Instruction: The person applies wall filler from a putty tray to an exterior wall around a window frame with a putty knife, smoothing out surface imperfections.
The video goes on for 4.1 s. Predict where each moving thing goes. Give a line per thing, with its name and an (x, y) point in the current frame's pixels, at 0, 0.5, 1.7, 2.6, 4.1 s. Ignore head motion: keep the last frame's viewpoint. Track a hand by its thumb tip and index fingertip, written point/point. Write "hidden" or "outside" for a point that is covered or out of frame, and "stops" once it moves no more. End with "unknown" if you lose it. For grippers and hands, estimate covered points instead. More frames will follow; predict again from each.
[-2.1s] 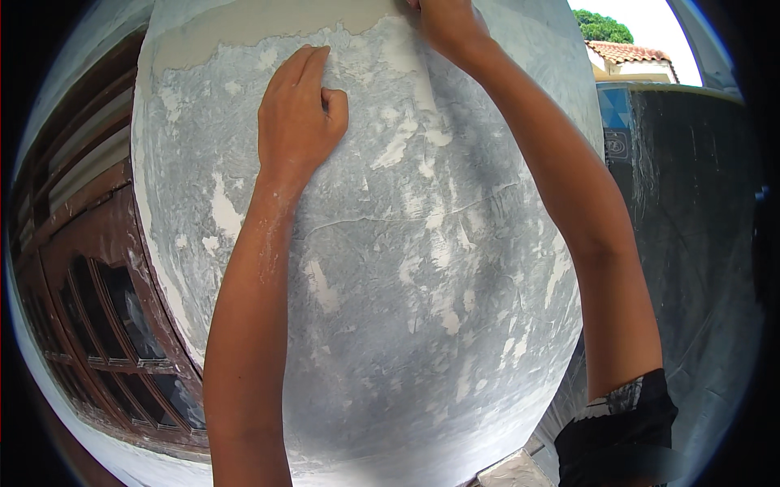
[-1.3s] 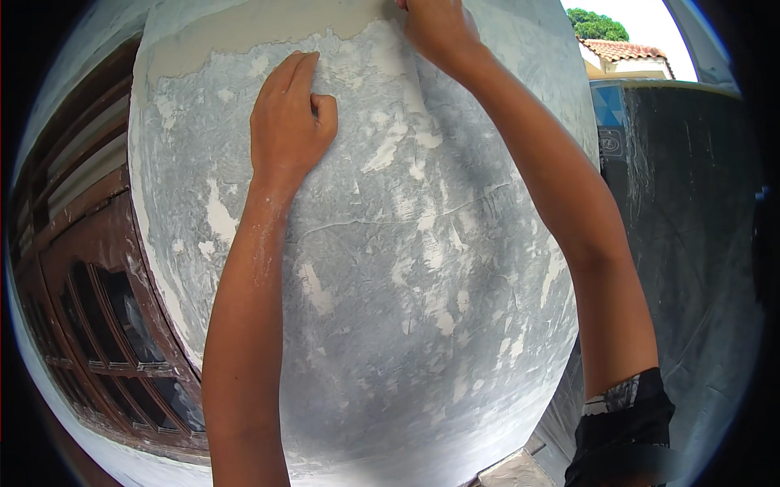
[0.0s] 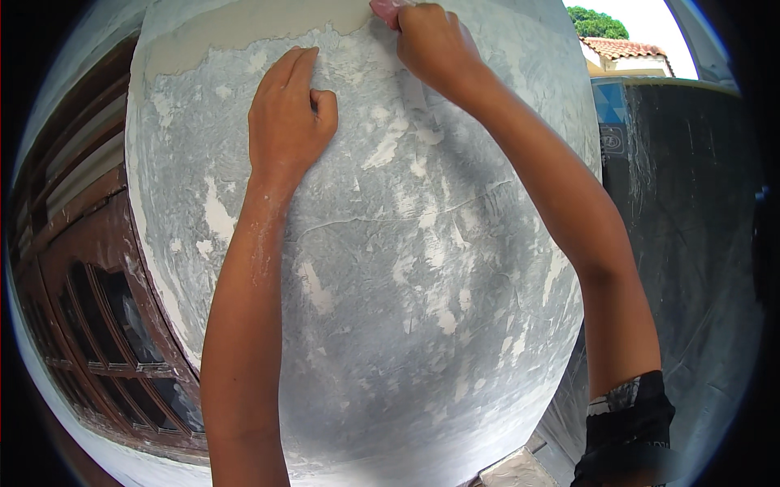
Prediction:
red plastic putty scraper: (386, 11) (395, 3) (382, 44) (361, 46) (405, 17)
right hand: (414, 33)/(402, 28) (396, 6)/(393, 10) (411, 55)/(395, 49) (386, 55)/(376, 49) (424, 35)/(419, 31)

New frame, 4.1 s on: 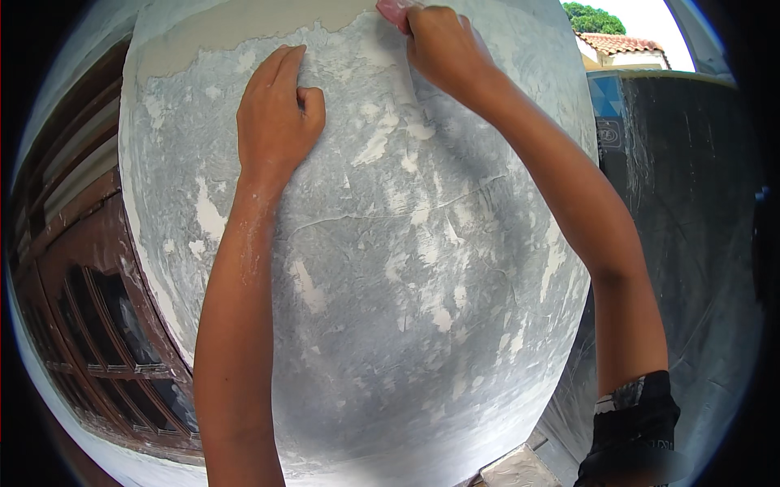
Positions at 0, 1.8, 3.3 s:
red plastic putty scraper: (394, 12) (355, 34) (391, 107)
right hand: (413, 30)/(408, 26) (380, 45)/(367, 43) (422, 146)/(408, 134)

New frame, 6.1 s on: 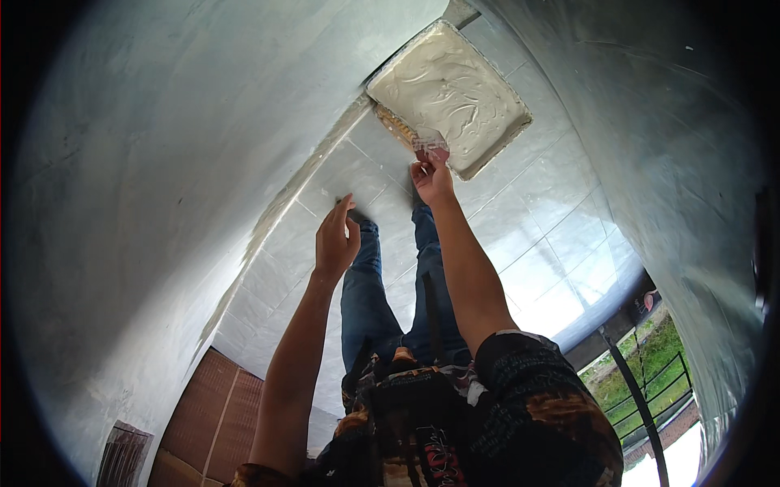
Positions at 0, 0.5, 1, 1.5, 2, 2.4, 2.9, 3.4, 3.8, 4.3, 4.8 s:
red plastic putty scraper: (430, 146) (433, 150) (409, 124) (415, 111) (411, 119) (418, 118) (429, 130) (399, 116) hidden hidden hidden
left hand: (349, 220)/(350, 194) (344, 225)/(345, 201) (358, 226)/(359, 202) (359, 230)/(358, 207) (356, 233)/(356, 209) (358, 234)/(358, 211) (347, 224)/(345, 198) (290, 243)/(266, 209) (167, 365)/(96, 360) unknown
right hand: (431, 151)/(427, 155) (445, 163)/(444, 162) (423, 131)/(422, 129) (428, 121)/(426, 118) (420, 126)/(421, 121) (428, 119)/(427, 113) (444, 122)/(430, 127) (461, 109)/(405, 109) unknown

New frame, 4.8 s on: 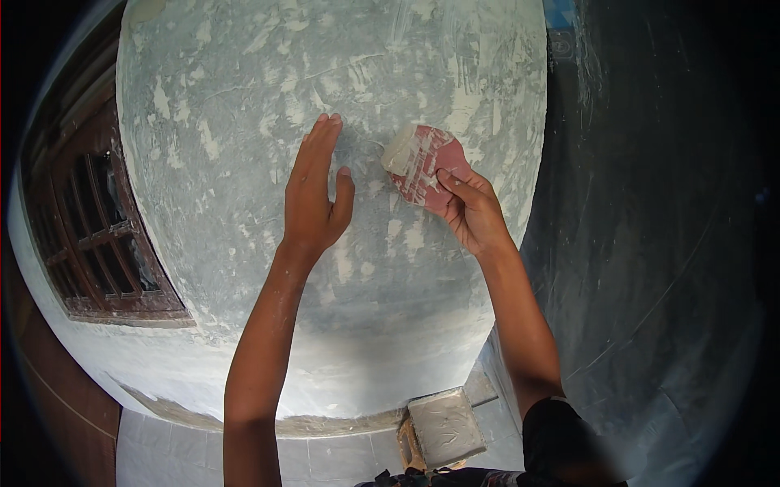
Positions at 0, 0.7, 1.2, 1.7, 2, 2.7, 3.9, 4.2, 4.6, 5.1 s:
red plastic putty scraper: (427, 167) outside outside outside outside hidden outside outside stops
left hand: (334, 169)/(340, 121) (292, 33)/(291, 2) (278, 8)/outside stops
right hand: (444, 171)/(430, 165) outside outside outside outside outside outside outside outside outside

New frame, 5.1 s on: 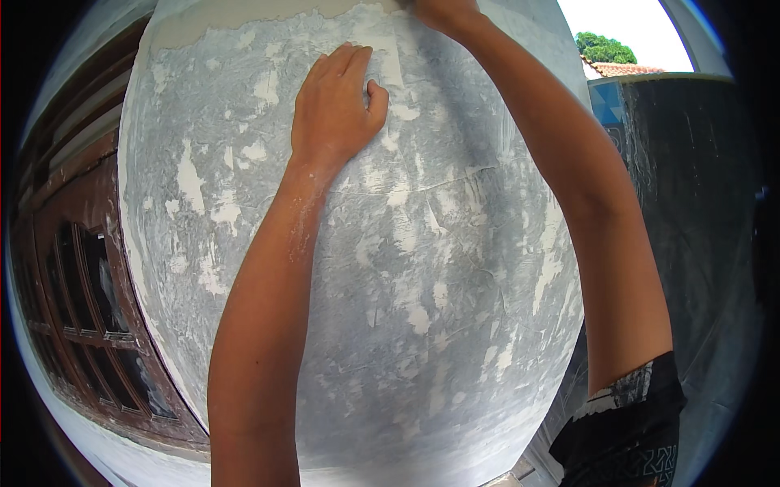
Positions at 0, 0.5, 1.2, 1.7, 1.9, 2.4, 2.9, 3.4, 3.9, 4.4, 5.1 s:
red plastic putty scraper: (408, 2) (404, 0) (389, 9) (408, 4) (434, 4) (430, 6) (415, 6) (393, 5) (386, 4) (372, 7) (409, 2)
right hand: outside outside (411, 25)/(401, 22) (423, 16)/(414, 13) outside/(433, 0) (428, 4)/(429, 12) (420, 9)/(419, 12) (408, 17)/(403, 17) (397, 11)/(392, 14) (378, 15)/(380, 19) outside/(408, 1)

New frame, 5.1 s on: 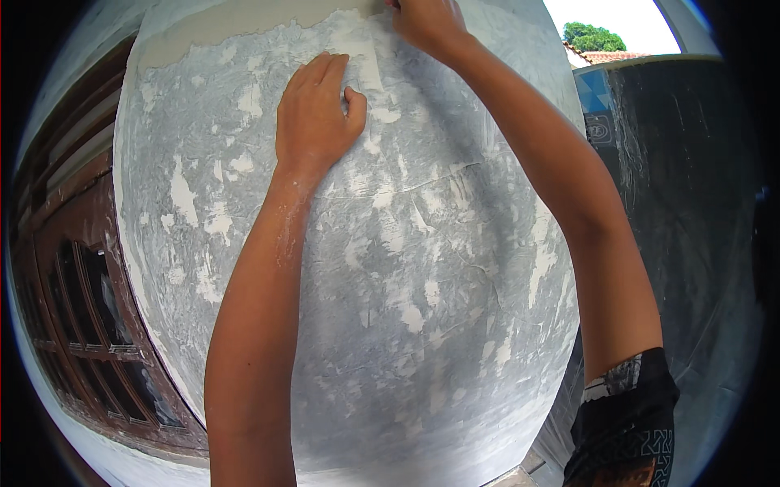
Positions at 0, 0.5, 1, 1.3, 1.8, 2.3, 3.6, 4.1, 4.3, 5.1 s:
red plastic putty scraper: (391, 4) (380, 11) (370, 19) (364, 24) (344, 26) (338, 13) (375, 23) (372, 29) outside (385, 32)
right hand: outside/(390, 2) outside outside (365, 26)/(368, 29) (355, 36)/(350, 33) (352, 25)/(346, 23) (380, 32)/(377, 30) (392, 38)/(383, 37) (400, 4)/(394, 1) (406, 45)/(388, 38)

